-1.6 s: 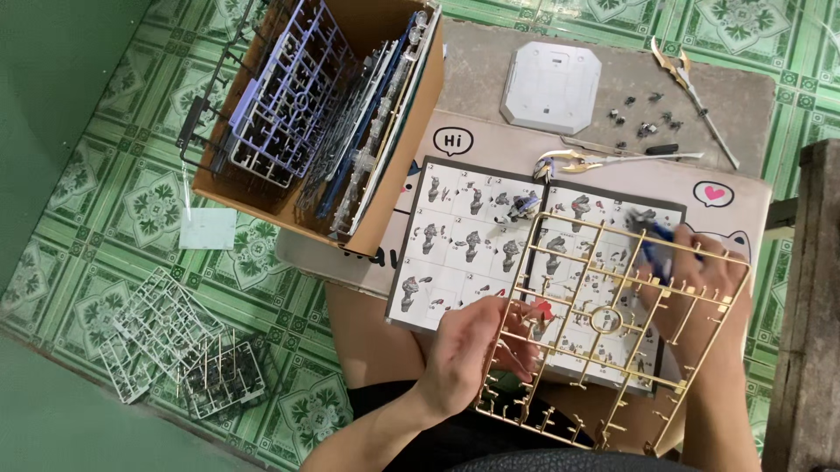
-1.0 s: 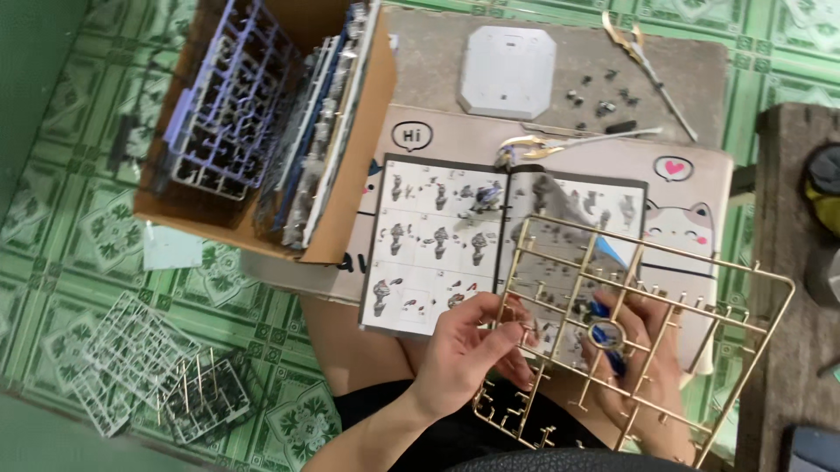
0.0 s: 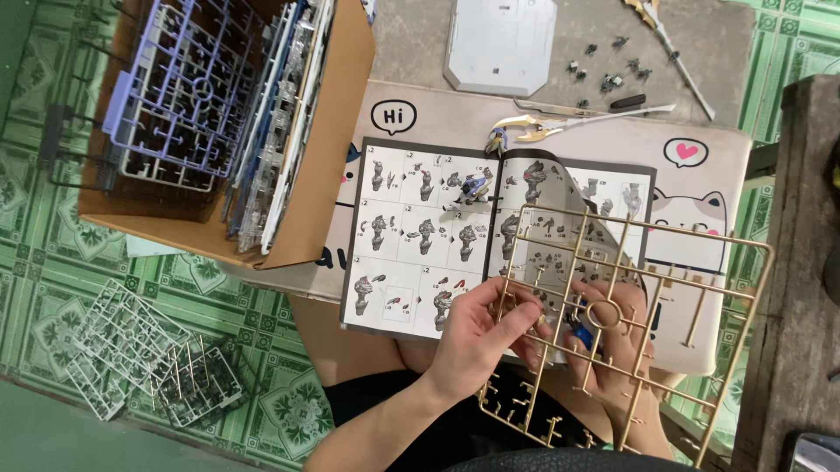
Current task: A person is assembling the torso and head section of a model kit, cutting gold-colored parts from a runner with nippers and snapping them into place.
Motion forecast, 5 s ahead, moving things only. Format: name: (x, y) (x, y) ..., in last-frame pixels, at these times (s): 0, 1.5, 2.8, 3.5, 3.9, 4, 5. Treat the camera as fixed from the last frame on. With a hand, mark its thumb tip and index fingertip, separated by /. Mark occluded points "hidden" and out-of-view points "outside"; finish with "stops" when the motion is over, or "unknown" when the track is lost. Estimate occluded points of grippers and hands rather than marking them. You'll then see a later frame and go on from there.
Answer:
gold parts runner: (619, 338) (624, 326) (662, 356) (674, 355) (669, 352) (655, 351) (590, 341)
blue-handled nippers: (583, 333) (588, 292) (601, 318) (607, 322) (619, 312) (616, 313) outside
left hand: (537, 312)/(541, 307) (559, 278)/(564, 282) (579, 307)/(584, 308) (588, 312)/(591, 310) (584, 308)/(586, 308) (569, 306)/(576, 308) (591, 313)/(569, 306)
right hand: (572, 336)/(578, 285) (573, 290)/(591, 263) (591, 321)/(601, 288) (585, 316)/(598, 322) (582, 312)/(610, 283) (599, 316)/(603, 290) outside

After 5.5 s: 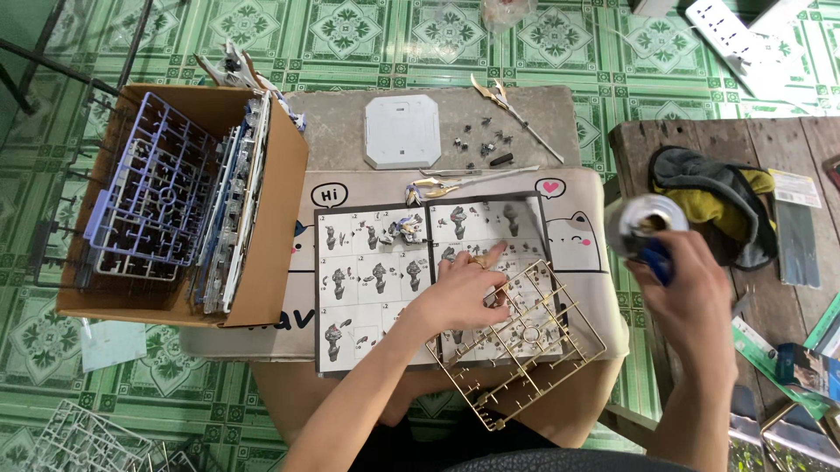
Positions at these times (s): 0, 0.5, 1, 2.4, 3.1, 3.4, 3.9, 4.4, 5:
gold parts runner: (516, 344) (520, 350) (520, 351) (523, 359) (493, 346) (505, 342) (512, 368) (515, 355) (511, 334)
blue-handled nippers: (652, 257) (611, 221) (707, 261) (835, 179) (622, 229) (666, 289) (524, 350) (554, 355) (474, 351)
round metal ashtray: (648, 224) (610, 197) (708, 248) (714, 259) stops
pack of grey sanding sticks with yellow label: (797, 229) (797, 229) (797, 229) (784, 117) (539, 226) stops
left hand: (504, 313)/(498, 301) (503, 317)/(492, 310) (512, 316)/(508, 300) (511, 321)/(494, 307) (496, 321)/(492, 315) (446, 321)/(441, 313) (431, 382)/(416, 367) (421, 371)/(424, 353) (426, 348)/(421, 344)
right hand: (630, 267)/(651, 243) (608, 235)/(613, 211) (691, 275)/(718, 273) (777, 205)/(818, 158) (591, 235)/(603, 219) (657, 290)/(648, 267) (507, 359)/(528, 363) (555, 344)/(543, 334) (462, 380)/(455, 323)

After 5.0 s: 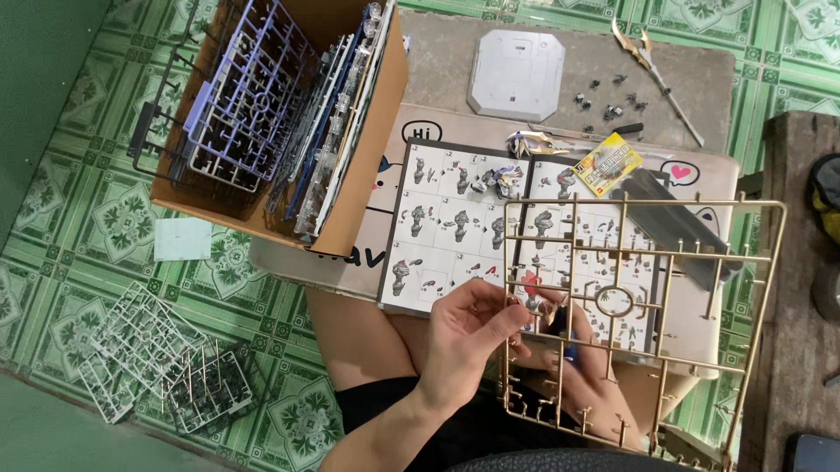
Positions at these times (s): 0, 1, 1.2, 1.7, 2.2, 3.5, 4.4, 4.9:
gold parts runner: (637, 325) (626, 279) (621, 277) (619, 270) (615, 264) (593, 252) (565, 244) (652, 305)
blue-handled nippers: (563, 330) (551, 318) (550, 319) (551, 316) (550, 315) (543, 300) (574, 317) (572, 346)
left hand: (526, 316)/(517, 310) (536, 312)/(521, 301) (534, 309)/(525, 297) (535, 307)/(522, 297) (532, 302)/(519, 292) (533, 261)/(529, 269) (510, 254)/(519, 244) (551, 325)/(556, 310)
right hand: (544, 357)/(545, 295) (560, 295)/(520, 290) (559, 299)/(527, 293) (535, 322)/(541, 297) (524, 323)/(539, 294) (537, 308)/(542, 307) (566, 328)/(571, 302) (563, 354)/(551, 294)

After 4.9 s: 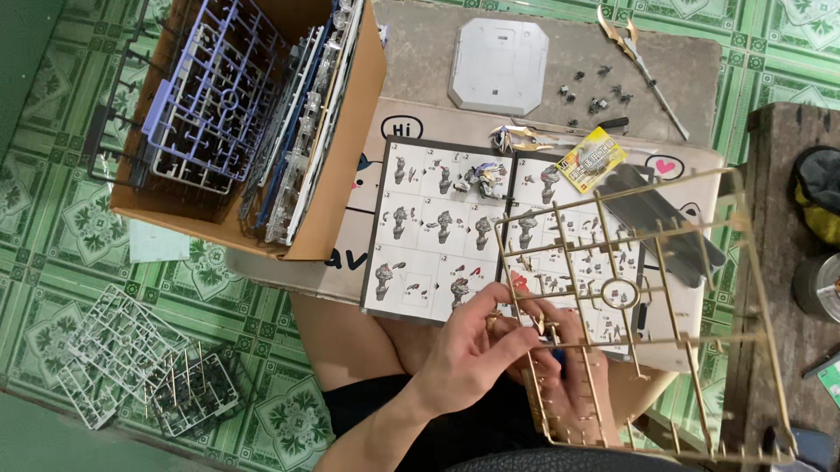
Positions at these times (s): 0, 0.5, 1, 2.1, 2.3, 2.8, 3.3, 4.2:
gold parts runner: (637, 315) (638, 353) (626, 353) (617, 327) stops
left hand: (535, 334)/(540, 318) (527, 345)/(533, 345) (522, 355)/(528, 351) (529, 322)/(531, 319) (529, 322)/(531, 319) (528, 321)/(523, 321) (528, 320)/(527, 321) (526, 320)/(529, 315)
right hand: (547, 365)/(536, 300) (522, 368)/(522, 320) (529, 397)/(535, 360) (531, 361)/(539, 317) (539, 362)/(536, 313) (534, 356)/(535, 319) (537, 361)/(539, 311) (528, 356)/(535, 307)

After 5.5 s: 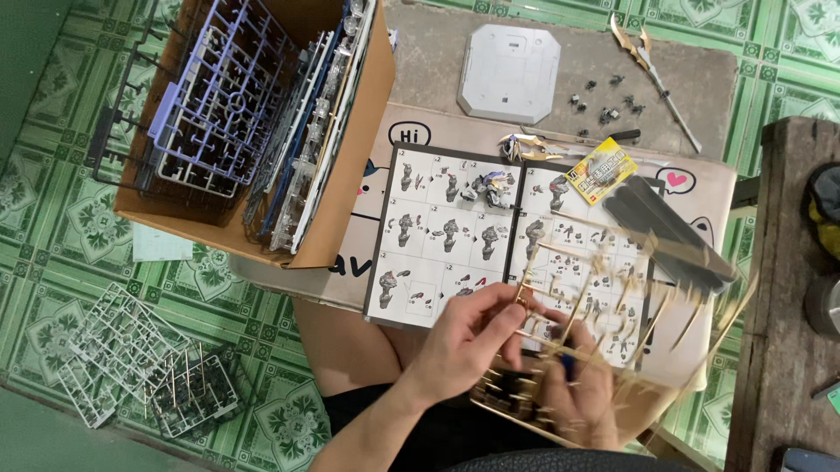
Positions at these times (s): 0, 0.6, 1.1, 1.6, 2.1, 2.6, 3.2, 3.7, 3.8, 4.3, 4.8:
gold parts runner: (606, 341) (516, 468) outside outside (482, 460) (507, 436) (511, 446) (518, 447) (514, 442) (507, 321) (552, 332)
blue-handled nippers: (567, 361) (597, 426) (591, 457) (593, 437) (597, 426) (635, 401) (642, 415) (640, 411) (635, 407) (673, 313) (664, 311)
left hand: (522, 317)/(540, 313) (523, 442)/(516, 445) (524, 469)/(504, 466) (522, 444)/(516, 448) (528, 431)/(517, 431) (557, 399)/(542, 401) (566, 413)/(552, 413) (571, 415)/(558, 416) (565, 409)/(546, 408) (538, 277)/(528, 278) (556, 274)/(531, 277)
right hand: (550, 351)/(548, 317) (579, 431)/(536, 401) outside/(526, 440) (564, 451)/(528, 423) (575, 443)/(525, 397) (616, 422)/(551, 364) (631, 439)/(561, 381) (618, 443)/(568, 393) (591, 433)/(559, 397) (643, 316)/(633, 302) (633, 319)/(621, 312)

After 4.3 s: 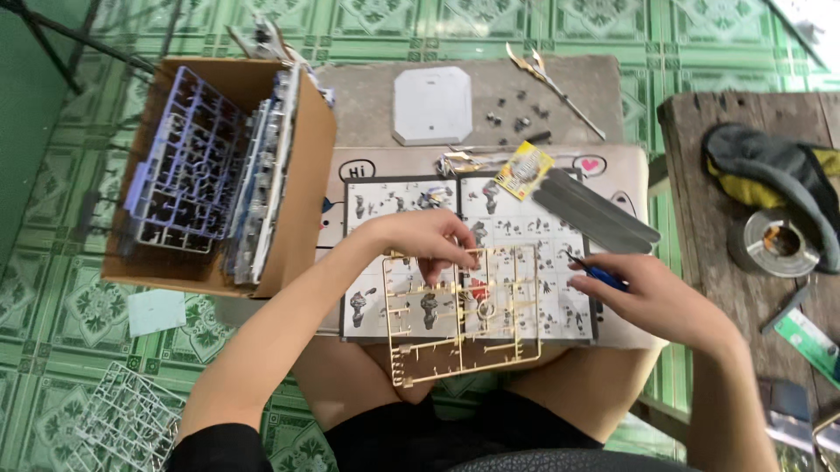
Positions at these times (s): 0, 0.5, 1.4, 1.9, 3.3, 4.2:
gold parts runner: (462, 312) (503, 314) (542, 231) (535, 207) stops
blue-handled nippers: (598, 274) (595, 276) (664, 238) (535, 300) (520, 398) (519, 408)
left hand: (476, 266)/(471, 270) (491, 260)/(476, 269) (410, 251)/(415, 247) (418, 275)/(423, 273) (460, 372)/(466, 373) (458, 386)/(465, 375)
right hand: (571, 281)/(569, 274) (571, 289)/(563, 286) (648, 226)/(661, 219) (530, 307)/(532, 271) (493, 369)/(494, 336) (510, 392)/(497, 347)

